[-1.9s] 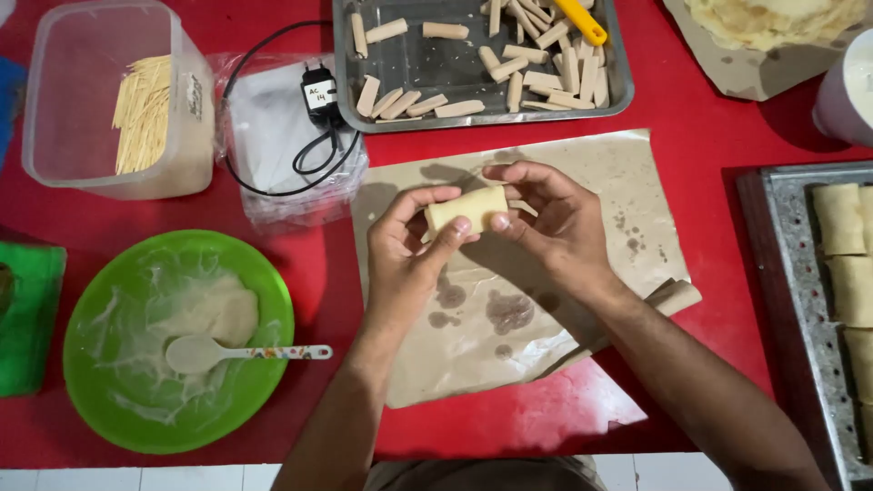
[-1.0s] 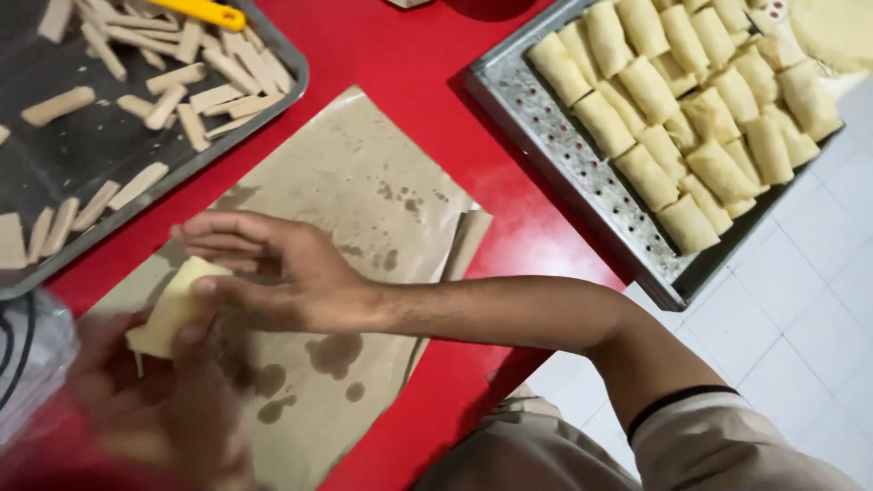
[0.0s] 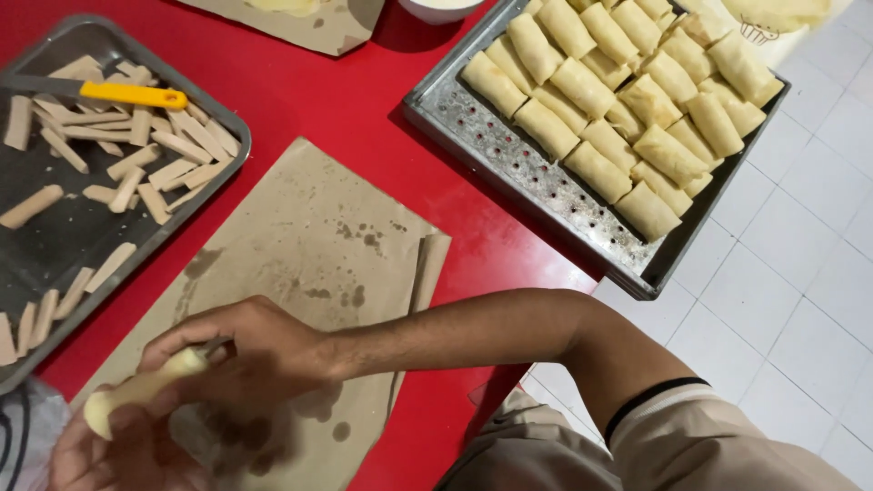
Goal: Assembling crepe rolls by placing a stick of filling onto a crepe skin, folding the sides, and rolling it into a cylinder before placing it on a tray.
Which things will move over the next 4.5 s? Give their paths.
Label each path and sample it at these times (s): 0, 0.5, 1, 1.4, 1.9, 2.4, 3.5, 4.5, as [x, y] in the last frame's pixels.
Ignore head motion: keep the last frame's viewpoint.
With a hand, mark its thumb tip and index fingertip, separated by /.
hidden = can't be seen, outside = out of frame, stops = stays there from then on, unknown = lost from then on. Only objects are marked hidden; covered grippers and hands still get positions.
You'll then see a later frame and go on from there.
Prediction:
pale yellow crepe roll: [145, 390] [146, 392] [152, 391] [138, 401] [147, 408] [139, 425] [119, 389] [92, 402]
left hand: [122, 400]/[102, 391] [108, 408]/[108, 395] [132, 411]/[111, 394] [95, 413]/[105, 404] [132, 404]/[130, 397] [96, 412]/[119, 380] [158, 405]/[117, 399] [104, 448]/[116, 440]
right hand: [169, 401]/[150, 373] [167, 392]/[152, 369] [176, 397]/[150, 366] [162, 424]/[136, 369] [151, 434]/[127, 412] [154, 434]/[118, 428] [164, 389]/[148, 373] [163, 398]/[153, 387]

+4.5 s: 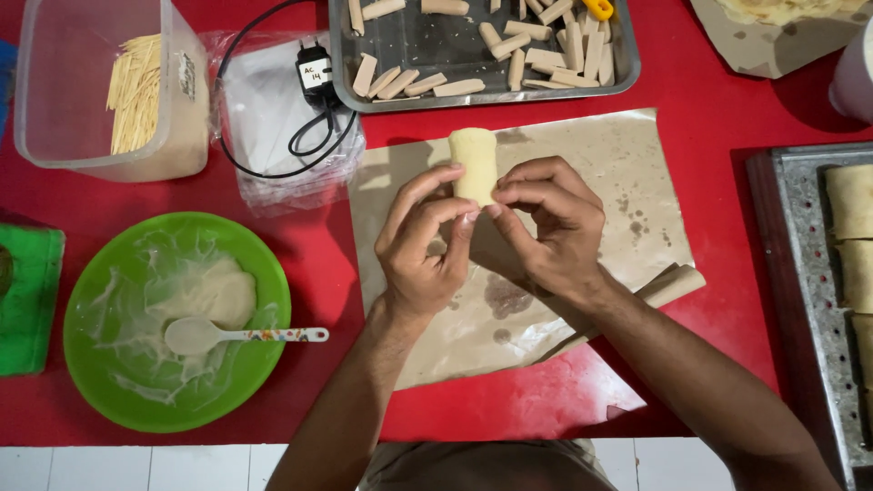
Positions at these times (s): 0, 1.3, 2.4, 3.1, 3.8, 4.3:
pale yellow crepe roll: [473, 166] [475, 205] stops
left hand: [467, 202]/[475, 204] [446, 215]/[427, 193] [455, 216]/[447, 211] [454, 219]/[439, 207] [455, 223]/[441, 206] [444, 205]/[432, 191]
right hand: [490, 204]/[496, 191] [478, 204]/[492, 180] [510, 198]/[508, 180] [507, 211]/[513, 185] [504, 221]/[514, 198] [515, 194]/[521, 176]

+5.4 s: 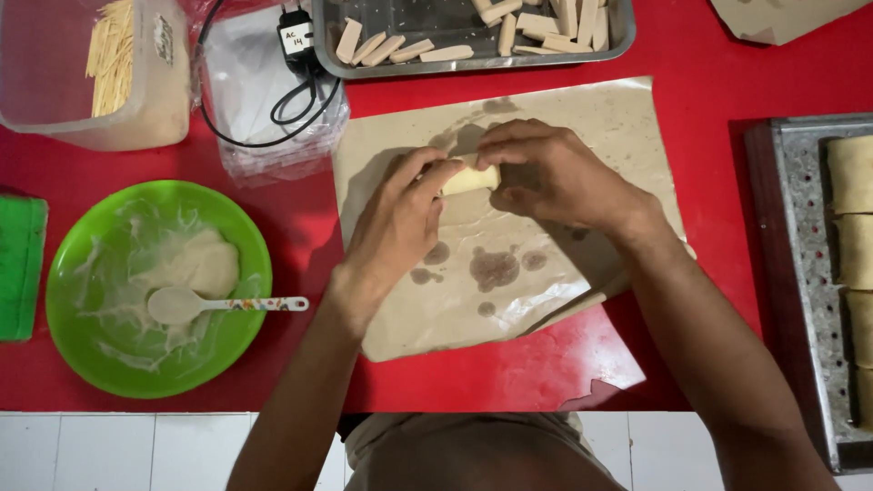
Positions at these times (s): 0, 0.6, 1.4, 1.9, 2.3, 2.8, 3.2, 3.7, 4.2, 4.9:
pale yellow crepe roll: [468, 177] [469, 173] [468, 177] [467, 171] [467, 172] [469, 173] [474, 205] [475, 218] stops
left hand: [437, 204]/[463, 169] [446, 188]/[455, 165] [450, 199]/[461, 161] [448, 183]/[435, 160] [432, 187]/[463, 155] [447, 192]/[466, 152] [451, 203]/[454, 184] [453, 200]/[463, 196] [469, 224]/[471, 204] [464, 197]/[469, 198]
right hand: [501, 198]/[476, 164] [498, 185]/[479, 173] [495, 194]/[478, 176] [490, 179]/[493, 147] [495, 198]/[476, 177] [492, 190]/[472, 161] [488, 201]/[485, 191] [485, 206]/[480, 199] [483, 193]/[490, 197] [475, 198]/[478, 188]

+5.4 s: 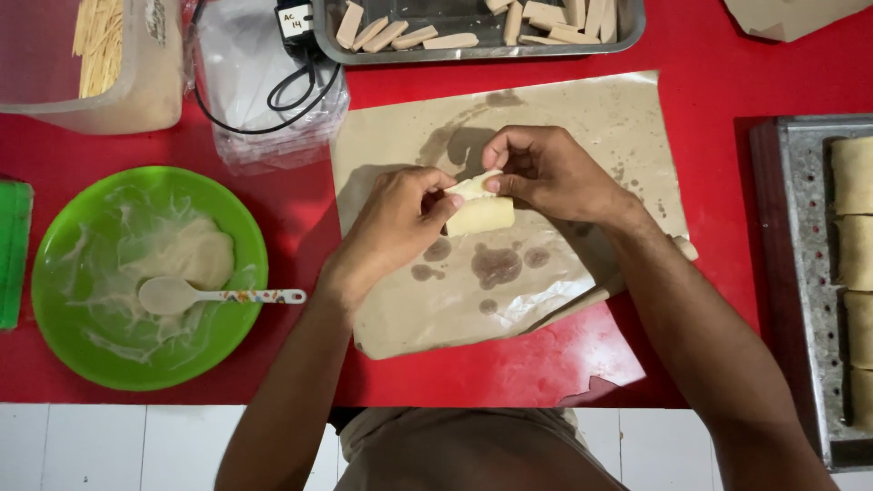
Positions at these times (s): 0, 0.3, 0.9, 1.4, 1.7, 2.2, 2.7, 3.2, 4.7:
left hand: [456, 197]/[457, 191] [453, 195]/[458, 197] [454, 172]/[462, 166] [450, 158]/[461, 143] [480, 180]/[455, 144] [482, 249]/[477, 221] [463, 265]/[481, 249] [456, 256]/[475, 243] [440, 152]/[448, 134]
right hand: [485, 187]/[484, 170] [483, 184]/[484, 166] [487, 171]/[484, 158] [489, 156]/[486, 141] [491, 152]/[489, 136] [488, 150]/[489, 138] [481, 144]/[491, 145] [473, 116]/[482, 116] [486, 133]/[484, 135]

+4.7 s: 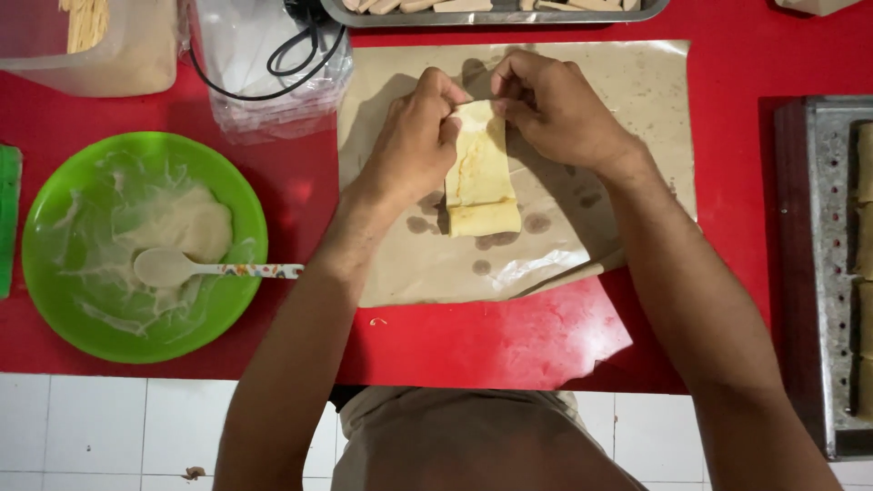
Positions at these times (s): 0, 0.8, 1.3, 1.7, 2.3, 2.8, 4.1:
left hand: [451, 121]/[460, 101] [461, 146]/[469, 111] [442, 140]/[473, 115] [448, 166]/[462, 126] [445, 162]/[460, 108] [453, 160]/[462, 103] [446, 167]/[456, 151]
right hand: [501, 101]/[498, 103] [501, 111]/[475, 112] [506, 104]/[475, 113] [506, 115]/[483, 112] [494, 121]/[491, 111] [500, 122]/[495, 116] [500, 118]/[499, 110]

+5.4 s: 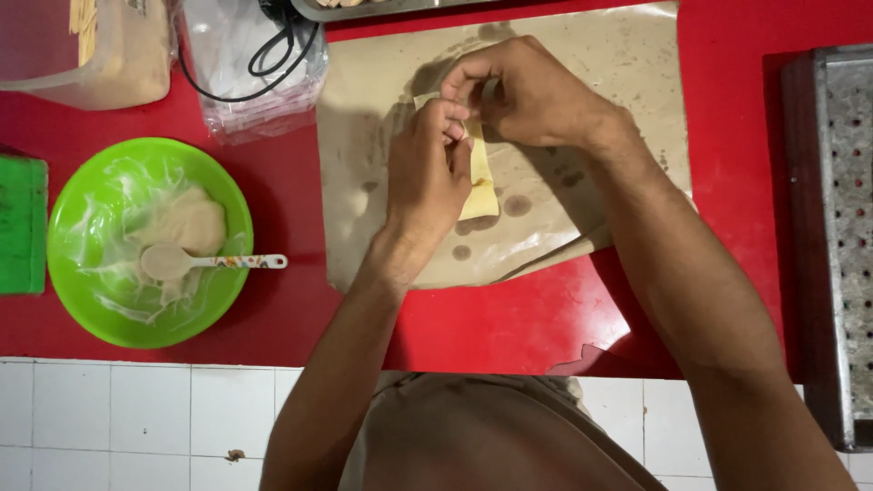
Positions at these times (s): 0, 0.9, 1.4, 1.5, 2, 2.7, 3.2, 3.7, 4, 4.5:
left hand: [466, 140]/[462, 118] [463, 136]/[467, 122] [464, 152]/[455, 118] [466, 151]/[458, 120] [452, 149]/[452, 137] [448, 157]/[450, 143] [448, 154]/[449, 158] [446, 138]/[440, 127] [451, 146]/[445, 124] [455, 144]/[446, 141]
right hand: [504, 109]/[444, 114] [483, 115]/[450, 114] [496, 110]/[461, 105] [492, 106]/[464, 103] [472, 107]/[465, 85] [467, 103]/[467, 74] [465, 100]/[471, 73] [482, 72]/[479, 59] [469, 94]/[468, 72] [469, 95]/[461, 78]

